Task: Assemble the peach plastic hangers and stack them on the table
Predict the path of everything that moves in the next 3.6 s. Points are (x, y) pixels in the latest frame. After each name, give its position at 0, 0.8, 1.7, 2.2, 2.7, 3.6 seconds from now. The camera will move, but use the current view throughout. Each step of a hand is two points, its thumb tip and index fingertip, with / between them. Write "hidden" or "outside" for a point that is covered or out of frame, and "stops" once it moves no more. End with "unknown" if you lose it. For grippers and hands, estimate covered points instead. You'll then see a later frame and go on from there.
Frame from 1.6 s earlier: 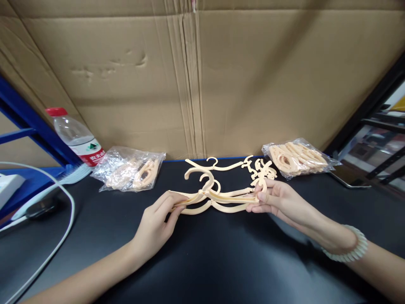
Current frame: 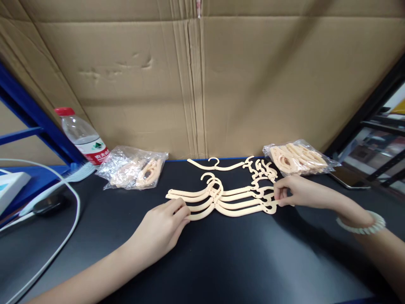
left hand: (185, 215)/(187, 221) (183, 207)/(188, 204) (178, 200)/(183, 198) (178, 200)/(182, 199) (178, 200)/(183, 199) (200, 167)/(202, 163)
right hand: (278, 203)/(280, 205) (270, 195)/(275, 194) (290, 175)/(286, 175) (288, 172)/(283, 175) (276, 173)/(270, 175) (281, 162)/(275, 162)

